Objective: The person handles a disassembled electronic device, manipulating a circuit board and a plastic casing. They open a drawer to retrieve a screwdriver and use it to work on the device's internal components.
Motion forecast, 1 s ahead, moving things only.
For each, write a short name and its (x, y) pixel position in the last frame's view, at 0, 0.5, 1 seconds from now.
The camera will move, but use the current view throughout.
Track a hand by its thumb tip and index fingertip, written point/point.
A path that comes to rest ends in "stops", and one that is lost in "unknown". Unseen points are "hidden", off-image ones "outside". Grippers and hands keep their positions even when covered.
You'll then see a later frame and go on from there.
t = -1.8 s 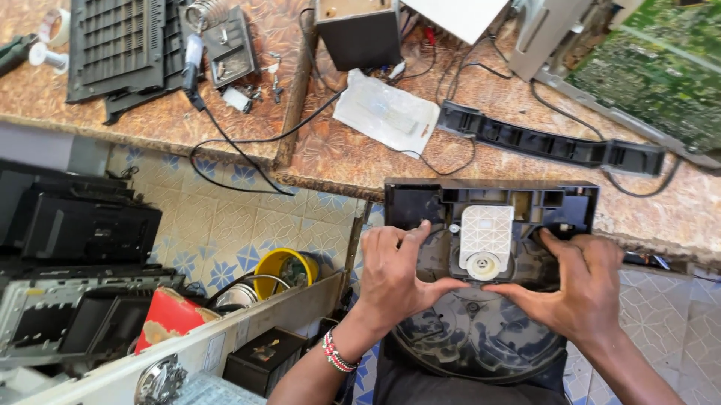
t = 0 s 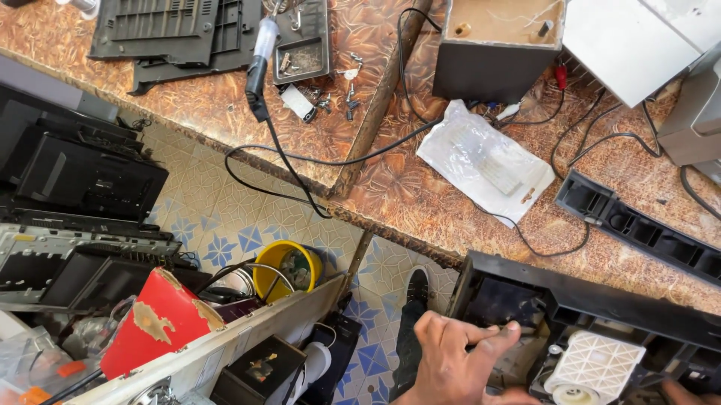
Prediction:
black plastic CD changer tray assembly: (586, 354) (581, 362) (577, 368)
left hand: (537, 399)/(515, 323) (534, 380)/(475, 284) (560, 371)/(467, 292)

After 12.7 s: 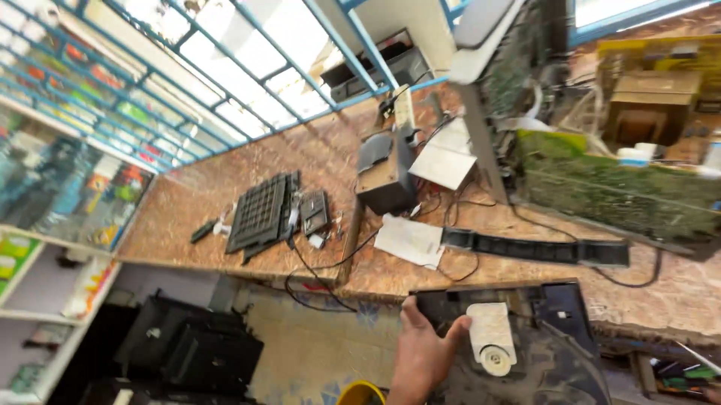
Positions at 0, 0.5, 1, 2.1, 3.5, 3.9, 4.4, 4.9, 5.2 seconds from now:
black plastic CD changer tray assembly: (513, 360) (475, 364) (479, 359) (476, 364) (477, 351) (471, 344) (470, 348) (467, 365) (457, 378)
clear-handled tester screwdriver: (701, 359) (571, 336) (579, 340) (598, 301) (592, 299) (587, 301) (583, 325) (578, 325) (574, 347)
left hand: (467, 313)/(413, 298) (435, 313)/(388, 298) (438, 310)/(391, 298) (434, 310)/(382, 293) (543, 335)/(513, 326) (538, 336)/(513, 330) (537, 331)/(516, 325) (518, 292)/(497, 293) (496, 315)/(474, 319)
right hand: (688, 368)/(679, 345) (556, 336)/(565, 318) (562, 339)/(566, 317) (578, 300)/(573, 294) (577, 298)/(568, 294) (574, 303)/(563, 294) (557, 314)/(559, 302) (550, 319)/(549, 306) (542, 339)/(538, 319)

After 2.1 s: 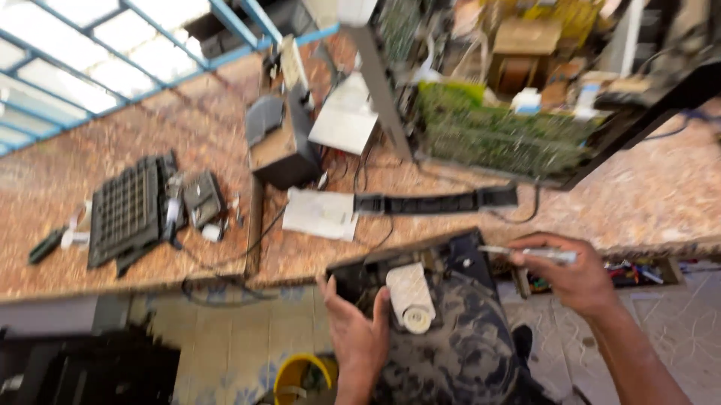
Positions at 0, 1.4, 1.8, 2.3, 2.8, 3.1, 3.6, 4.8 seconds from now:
black plastic CD changer tray assembly: (428, 332) (429, 322) (422, 314) (422, 319) (420, 337) (414, 354) outside (420, 316)
clear-handled tester screwdriver: (532, 253) (527, 253) (523, 256) (520, 278) (516, 279) (517, 303) outside (327, 356)
left hand: (383, 287)/(326, 278) (489, 295)/(460, 290) (483, 296)/(460, 294) (483, 293)/(462, 289) (463, 257)/(441, 260) (445, 285)/(425, 292) (386, 381)/(372, 367) (358, 382)/(372, 361)
right hand: (515, 255)/(509, 250) (514, 254)/(505, 251) (512, 259)/(501, 252) (497, 271)/(498, 259) (492, 277)/(489, 265) (489, 300)/(483, 281) outside/(413, 397) (318, 378)/(319, 370)

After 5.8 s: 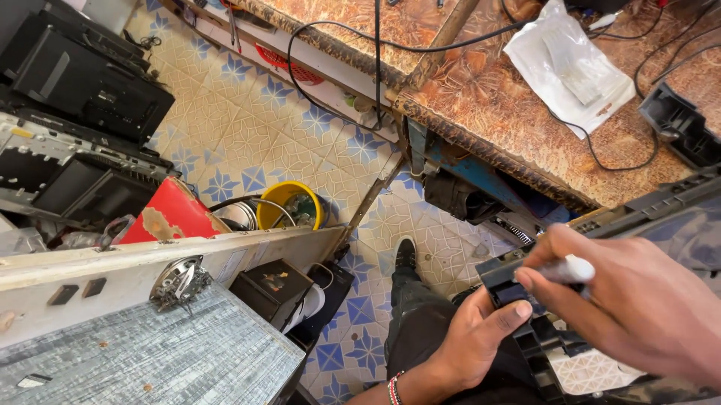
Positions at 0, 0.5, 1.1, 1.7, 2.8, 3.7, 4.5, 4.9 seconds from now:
black plastic CD changer tray assembly: (636, 287) (661, 271) (661, 275) (673, 292) (605, 285) (612, 287) stops
clear-handled tester screwdriver: (554, 271) (549, 238) (533, 253) (711, 395) outside outside outside outside
left hand: (524, 306)/(529, 283) (505, 290)/(498, 248) (512, 296)/(506, 274) (508, 301)/(501, 285) (498, 294)/(499, 290) (517, 297)/(511, 285) (521, 299)/(509, 284) (523, 300)/(514, 287)
right hand: (525, 281)/(536, 279) (518, 248)/(530, 256) (508, 265)/(519, 261) (702, 396)/(709, 391) outside outside outside outside

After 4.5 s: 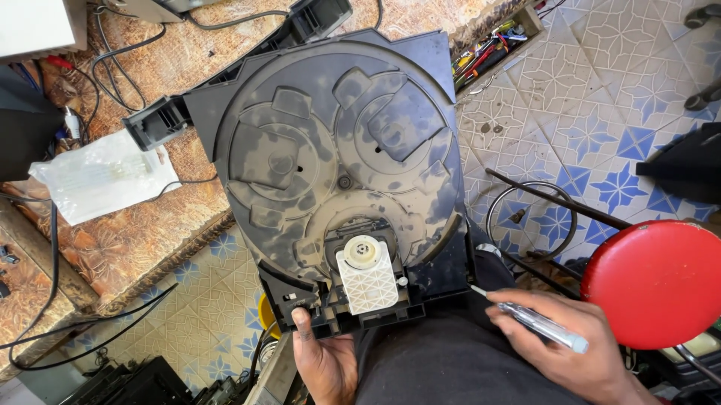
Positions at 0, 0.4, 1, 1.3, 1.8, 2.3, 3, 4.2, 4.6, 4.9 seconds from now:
black plastic CD changer tray assembly: (347, 189) (349, 188) (349, 188) (347, 188) (347, 187) (351, 185) (355, 185) (363, 193) (361, 179) (357, 189)
clear-handled tester screwdriver: (532, 320) (531, 312) (535, 300) (531, 317) (535, 298) (525, 288) (475, 249) (543, 277) (508, 244) (516, 250)
left hand: (294, 313)/(303, 287) (297, 310)/(308, 284) (298, 310)/(308, 282) (297, 310)/(307, 282) (299, 310)/(311, 280) (298, 309)/(310, 283) (292, 302)/(313, 270) (301, 311)/(317, 298) (299, 309)/(309, 288) (297, 310)/(302, 286)
right hand: (502, 322)/(494, 297) (508, 310)/(495, 282) (512, 300)/(496, 278) (505, 308)/(494, 281) (509, 294)/(489, 277) (499, 290)/(485, 258) (485, 243)/(465, 258) (489, 284)/(484, 293) (483, 242)/(460, 233) (506, 276)/(480, 237)

